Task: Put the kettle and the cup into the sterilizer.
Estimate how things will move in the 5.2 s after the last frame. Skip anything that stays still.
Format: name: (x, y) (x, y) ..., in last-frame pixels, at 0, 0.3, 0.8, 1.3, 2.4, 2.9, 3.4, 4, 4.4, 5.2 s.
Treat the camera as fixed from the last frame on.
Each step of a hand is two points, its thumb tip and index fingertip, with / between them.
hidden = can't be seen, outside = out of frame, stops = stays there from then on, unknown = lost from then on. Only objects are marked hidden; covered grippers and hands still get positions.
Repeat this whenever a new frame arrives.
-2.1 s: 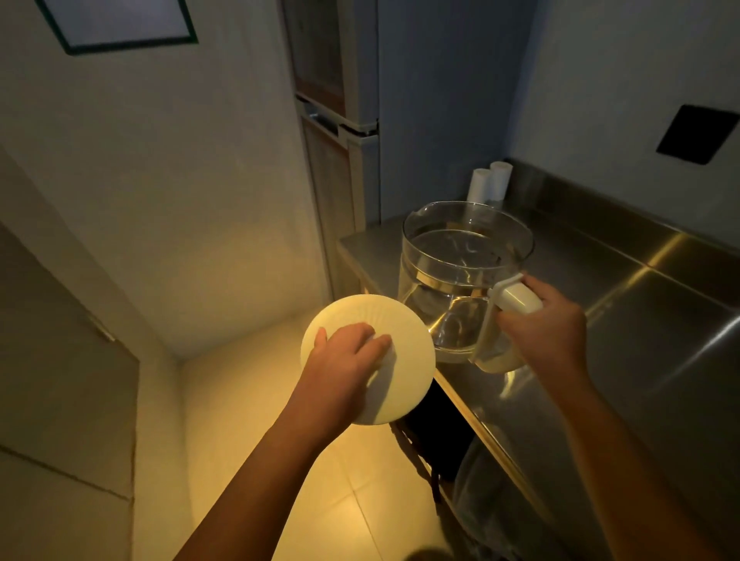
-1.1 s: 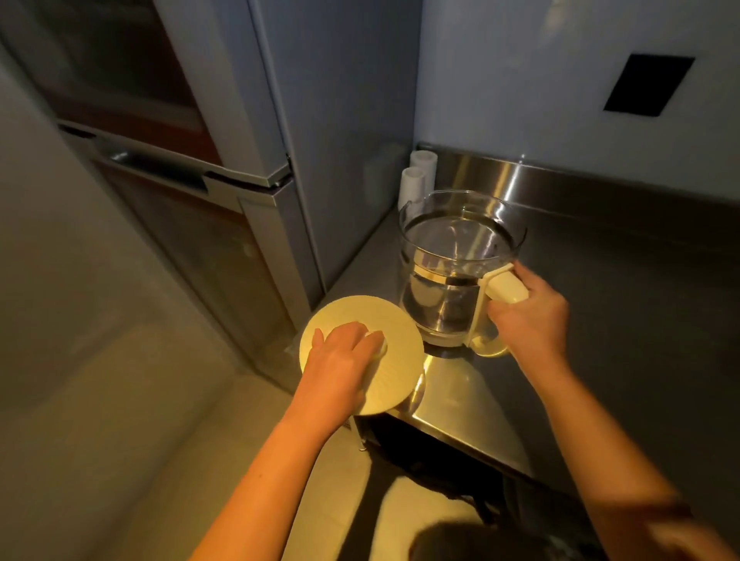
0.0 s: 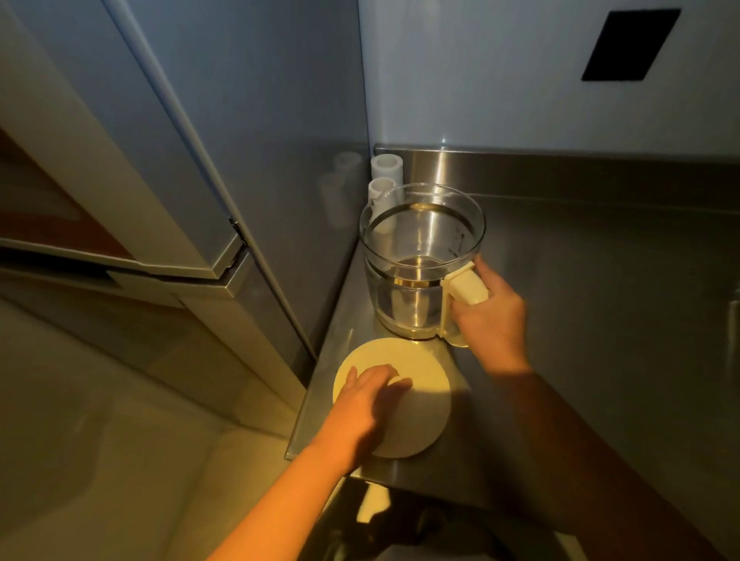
glass kettle with cream handle: (420, 264) (391, 275) (361, 292) (369, 298) (369, 298) (366, 301) (364, 328) stops
round cream kettle lid: (392, 397) (396, 414) (382, 431) (373, 438) (375, 432) stops
left hand: (398, 386)/(406, 368) (413, 393)/(409, 398) (385, 441)/(401, 414) (367, 450)/(390, 437) (359, 429)/(396, 415) (361, 431)/(391, 408) (353, 440)/(361, 387) (321, 532)/(323, 475) outside/(231, 509) outside
right hand: (448, 292)/(475, 254) (421, 311)/(447, 268) (389, 331)/(420, 285) (397, 339)/(426, 298) (401, 336)/(430, 293) (400, 350)/(433, 295) (395, 421)/(419, 371) (363, 519)/(371, 461) outside/(305, 516) outside

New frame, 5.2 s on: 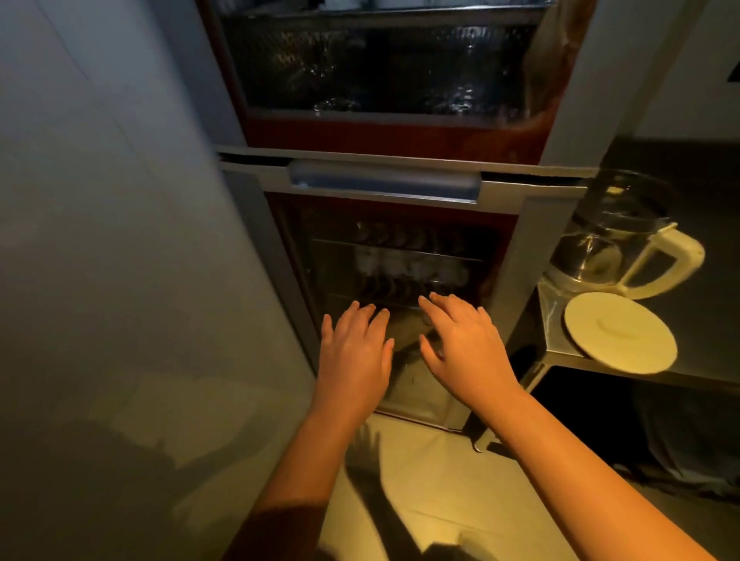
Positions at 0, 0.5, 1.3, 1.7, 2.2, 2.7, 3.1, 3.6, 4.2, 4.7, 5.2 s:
sterilizer door with glass panel and recessed handle: (399, 298) (399, 298) (388, 294) (386, 298) (384, 299) (384, 306) (378, 334) (377, 362) (395, 380) (399, 396) (423, 425)
left hand: (388, 336)/(383, 304) (347, 288)/(345, 261) (346, 216)/(349, 186) (344, 209)/(350, 178) (343, 210)/(348, 178) (342, 216)/(346, 186) (317, 276)/(319, 222) (276, 343)/(276, 293) (268, 360)/(270, 310) (199, 345)/(224, 278) (249, 402)/(276, 336)
right hand: (419, 335)/(421, 292) (368, 275)/(372, 240) (353, 218)/(360, 189) (354, 221)/(361, 192) (348, 212)/(357, 183) (348, 223)/(355, 197) (321, 262)/(331, 228) (307, 292)/(310, 251) (325, 350)/(328, 303) (196, 357)/(231, 302) (180, 451)/(238, 387)

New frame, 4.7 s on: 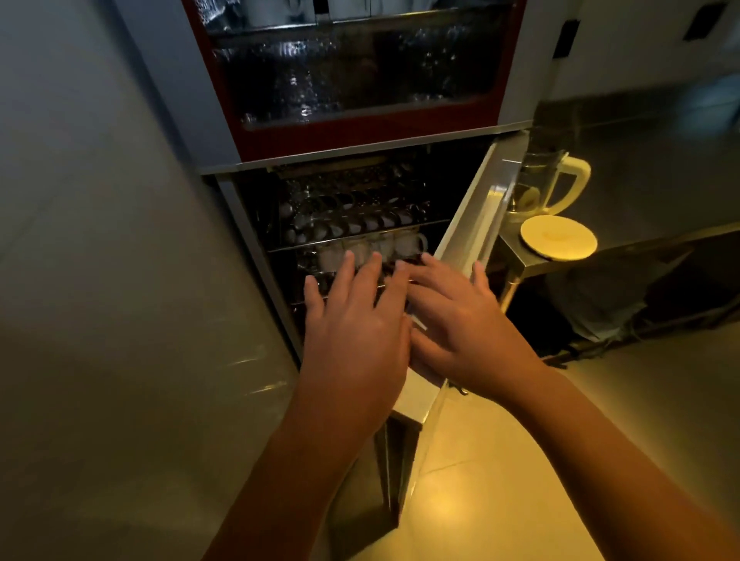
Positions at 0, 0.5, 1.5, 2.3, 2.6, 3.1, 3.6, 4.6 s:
sterilizer door with glass panel and recessed handle: (451, 341) (484, 355) (553, 378) (569, 380) (558, 375) (539, 222) stops
left hand: (413, 294)/(412, 233) (454, 330)/(456, 270) (605, 326)/(623, 266) (622, 309)/(647, 254) (600, 282)/(629, 232) (611, 217)/(639, 171) (607, 162)/(631, 122) (589, 126)/(613, 98)
right hand: (391, 317)/(379, 272) (465, 363)/(426, 331) (629, 375)/(604, 309) (629, 341)/(628, 276) (594, 302)/(595, 245) (639, 231)/(640, 175) (610, 187)/(606, 142) (563, 168)/(564, 137)

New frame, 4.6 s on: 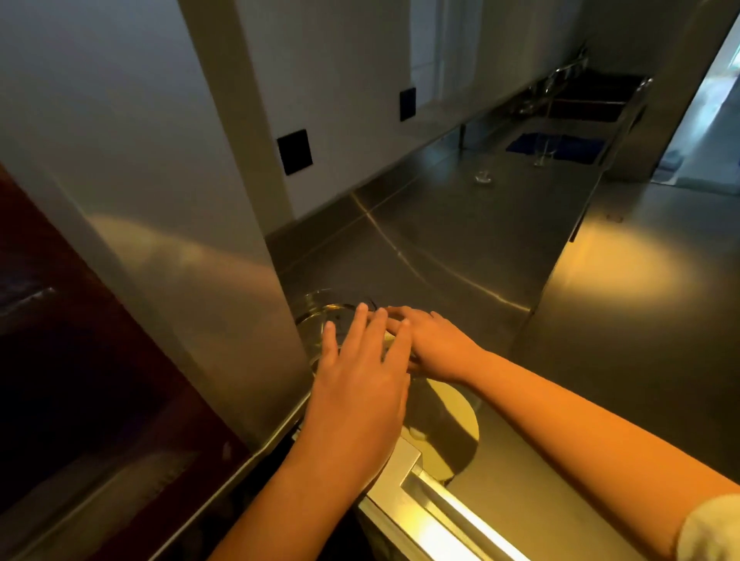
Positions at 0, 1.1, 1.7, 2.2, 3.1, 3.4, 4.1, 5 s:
glass kettle with cream handle: (333, 324) (325, 335) (339, 312) (421, 293) (528, 353) (611, 401) outside outside
left hand: (408, 353)/(415, 296) (391, 391)/(393, 325) (402, 391)/(399, 326) (459, 342)/(463, 262) (565, 499)/(670, 345) unknown
right hand: (388, 357)/(367, 311) (371, 340)/(366, 333) (403, 321)/(386, 297) (491, 313)/(477, 276) (707, 406)/(703, 364) outside unknown

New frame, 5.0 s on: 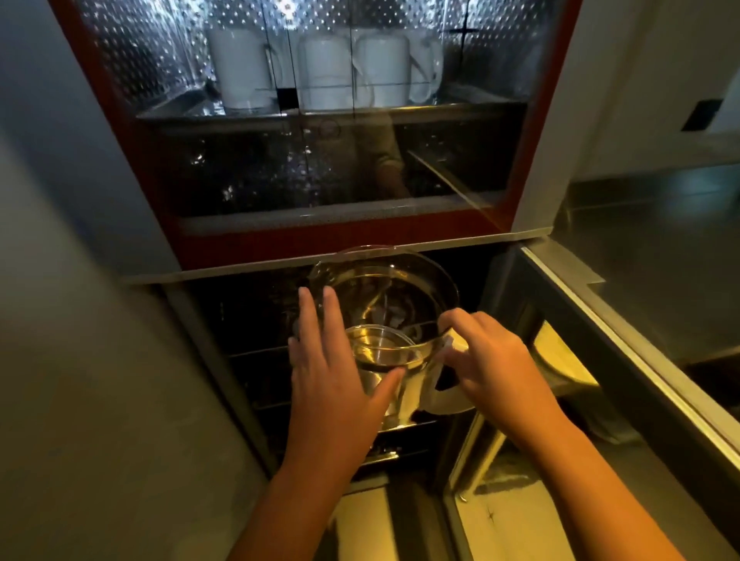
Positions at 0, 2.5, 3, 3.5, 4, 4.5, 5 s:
glass kettle with cream handle: (384, 335) hidden (331, 310) (306, 301) (284, 298) (279, 293) (280, 288)

